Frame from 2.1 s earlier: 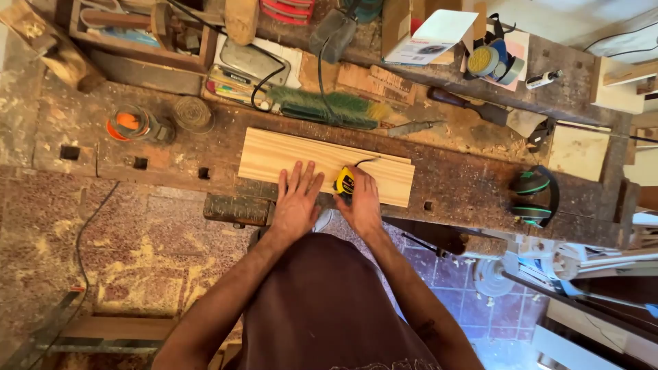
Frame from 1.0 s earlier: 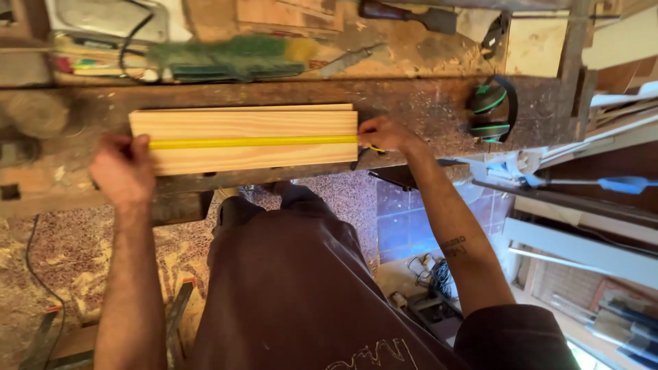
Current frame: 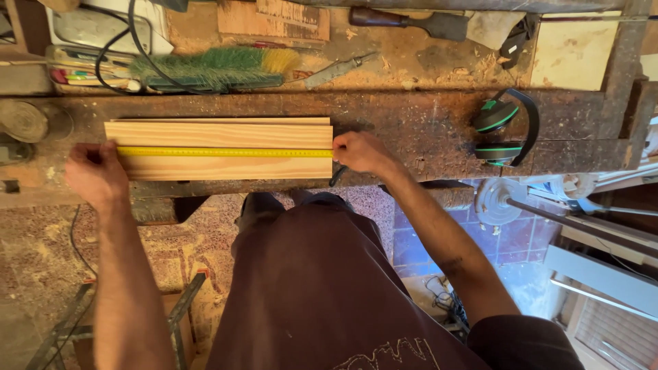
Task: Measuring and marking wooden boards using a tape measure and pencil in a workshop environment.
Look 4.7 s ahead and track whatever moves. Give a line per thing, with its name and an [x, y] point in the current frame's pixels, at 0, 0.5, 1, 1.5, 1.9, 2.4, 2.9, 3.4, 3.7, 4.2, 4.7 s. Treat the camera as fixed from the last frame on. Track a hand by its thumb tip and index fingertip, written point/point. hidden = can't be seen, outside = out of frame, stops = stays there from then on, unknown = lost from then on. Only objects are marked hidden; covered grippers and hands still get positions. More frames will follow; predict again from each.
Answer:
yellow tape measure: [343, 155] [381, 187] [399, 141] [393, 147] [384, 140] [391, 145] stops
black power cord: [111, 45] [111, 45] [111, 45] [154, 44] [101, 29] [185, 50] [161, 70] stops
green hand brush: [214, 69] [214, 69] [214, 69] [214, 69] [214, 69] [242, 40] [221, 50] stops
left hand: [113, 139]/[105, 146] [177, 165]/[184, 170] [61, 144]/[70, 152] [132, 58]/[144, 54] [79, 47]/[79, 42] [157, 16]/[170, 22] [69, 41]/[69, 28] [62, 83]/[76, 81] [62, 80]/[73, 68] [64, 80]/[62, 56] [69, 81]/[64, 58]
right hand: [333, 153]/[335, 161] [361, 182]/[359, 180] [370, 136]/[378, 131] [351, 151]/[354, 141] [329, 139]/[327, 127] [329, 121]/[328, 112] [326, 137]/[326, 129] [315, 130]/[311, 124] [316, 133]/[313, 132] [321, 137]/[315, 135] [323, 137]/[319, 136]

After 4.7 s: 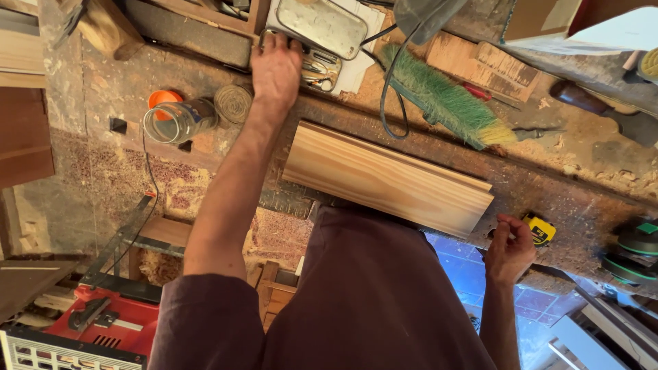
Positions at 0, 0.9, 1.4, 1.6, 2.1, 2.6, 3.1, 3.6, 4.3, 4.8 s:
gray metal pencil: hidden hidden hidden hidden hidden hidden [290, 37] [320, 183] [177, 237] [215, 214]
left hand: [285, 73]/[289, 49] [346, 130]/[349, 133] [299, 79]/[305, 52] [292, 57]/[279, 51] [290, 52]/[274, 40] [299, 44]/[281, 30] [299, 37]/[295, 40] [323, 181]/[338, 162] [201, 256]/[210, 251] [238, 232]/[241, 230]
right hand: [508, 222]/[502, 218] [484, 217]/[480, 209] [444, 215]/[438, 209] [469, 225]/[463, 219] [482, 225]/[475, 217] [483, 222]/[477, 214] [486, 220]/[480, 213] [458, 220]/[447, 212] [302, 188]/[320, 152] [371, 223]/[373, 186]

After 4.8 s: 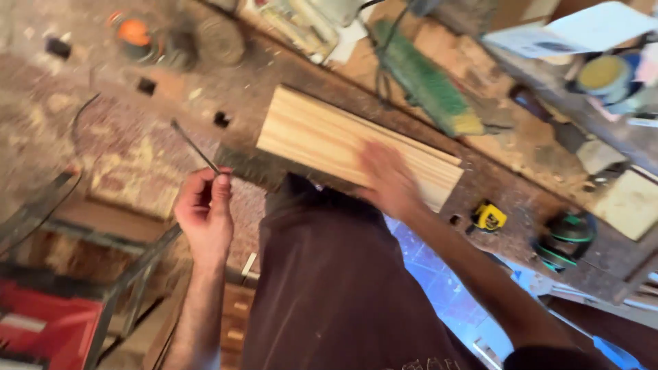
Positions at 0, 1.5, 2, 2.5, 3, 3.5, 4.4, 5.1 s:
yellow tape measure: [489, 217] [443, 200] [451, 195] [445, 195] [446, 195] [444, 231] [443, 214] [446, 187]
short pine board with arched grain: [356, 149] [356, 149] [356, 149] [356, 149] [356, 149] [361, 204] [349, 188] [349, 188]
gray metal pencil: [199, 151] [257, 131] [272, 128] [271, 124] [274, 127] [271, 195] [265, 150] [283, 107]
left hand: [223, 175]/[227, 173] [280, 139]/[272, 130] [287, 119]/[277, 120] [288, 114]/[277, 117] [288, 118]/[281, 122] [278, 175]/[268, 182] [273, 134]/[264, 137] [290, 98]/[291, 100]
right hand: [353, 195]/[361, 155] [438, 205]/[436, 200] [473, 195]/[464, 198] [475, 198]/[467, 204] [471, 200]/[463, 202] [454, 231]/[448, 229] [450, 213]/[445, 214] [472, 187]/[467, 191]

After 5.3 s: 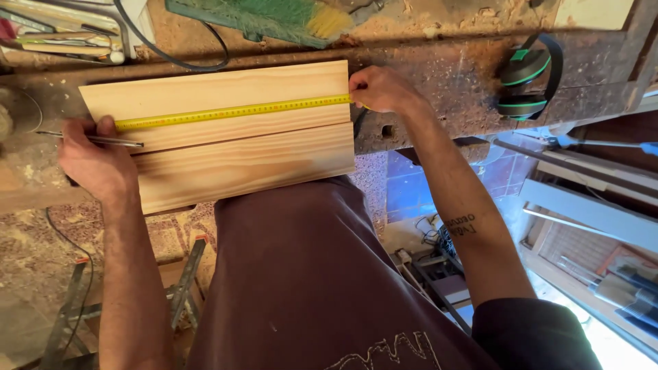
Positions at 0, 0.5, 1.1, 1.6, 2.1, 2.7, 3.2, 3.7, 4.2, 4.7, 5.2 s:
yellow tape measure: [360, 100] [362, 101] [366, 127] [360, 146] [336, 162] [302, 182] [320, 168] [324, 214] [331, 192] [337, 212] [336, 210]
gray metal pencil: [93, 139] [92, 140] [99, 180] [129, 199] [101, 224] [86, 259] [102, 215] [266, 110] [310, 85] stops
left hand: [98, 129]/[94, 129] [97, 134]/[97, 131] [94, 164]/[104, 166] [120, 186]/[120, 188] [107, 209]/[100, 202] [76, 236]/[74, 236] [99, 199]/[92, 196] [263, 112]/[265, 107] [311, 76]/[316, 74] [317, 78]/[321, 70] [308, 83]/[321, 80]
right hand: [355, 96]/[356, 104] [361, 98]/[359, 106] [365, 121]/[360, 129] [350, 143]/[351, 142] [359, 151]/[360, 147] [363, 149]/[364, 149] [344, 157]/[348, 154] [320, 191]/[314, 197] [327, 171]/[316, 173] [332, 192]/[322, 195] [333, 194]/[323, 190]

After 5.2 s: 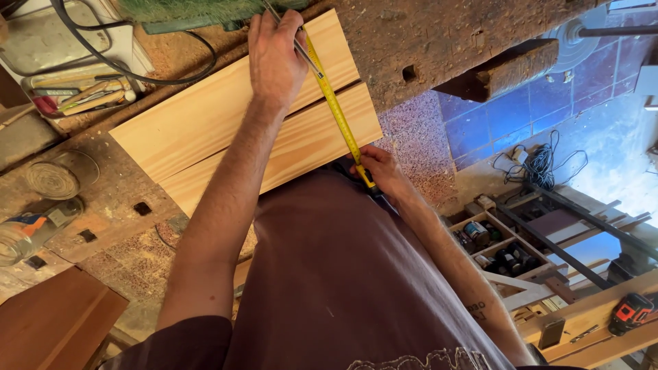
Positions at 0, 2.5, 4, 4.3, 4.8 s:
yellow tape measure: [366, 176] hidden outside outside outside
gray metal pencil: [296, 41] hidden outside outside outside
left hand: [292, 45]/[303, 36] outside outside outside outside
right hand: [362, 158]/[350, 157] [79, 242]/[95, 237] outside outside outside

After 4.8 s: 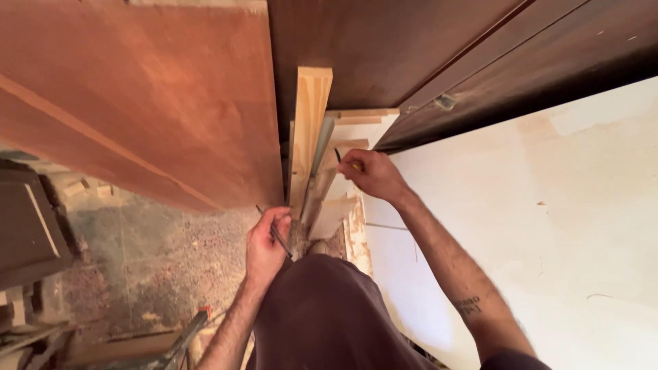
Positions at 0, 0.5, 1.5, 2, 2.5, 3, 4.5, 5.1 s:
yellow tape measure: [356, 165] [366, 181] [383, 137] [379, 160] [396, 193] [391, 200] [393, 196] [380, 184]
gray metal pencil: [276, 233] [302, 207] [349, 212] [352, 203] [359, 222] [345, 166] hidden [303, 253]
long pine plank: [308, 128] [308, 128] [308, 128] [308, 128] [308, 128] [308, 128] [273, 173] [286, 254]
narrow tan wooden board: [339, 154] [340, 176] [344, 212] [355, 204] [360, 222] [356, 236] [353, 227] [351, 214]
narrow white-faced board: [357, 129] [357, 129] [352, 143] [342, 172] [343, 202] [351, 210] [347, 204] [347, 197]
left hand: [286, 217]/[288, 210] [316, 196]/[313, 180] [346, 208]/[359, 189] [356, 201]/[365, 181] [358, 214]/[373, 197] [350, 147]/[352, 130] [326, 142]/[331, 128] [314, 242]/[314, 230]
right hand: [342, 170]/[341, 168] [362, 183]/[360, 150] [383, 134]/[371, 110] [373, 162]/[366, 132] [386, 191]/[376, 168] [392, 198]/[379, 177] [395, 194]/[382, 171] [386, 183]/[371, 160]

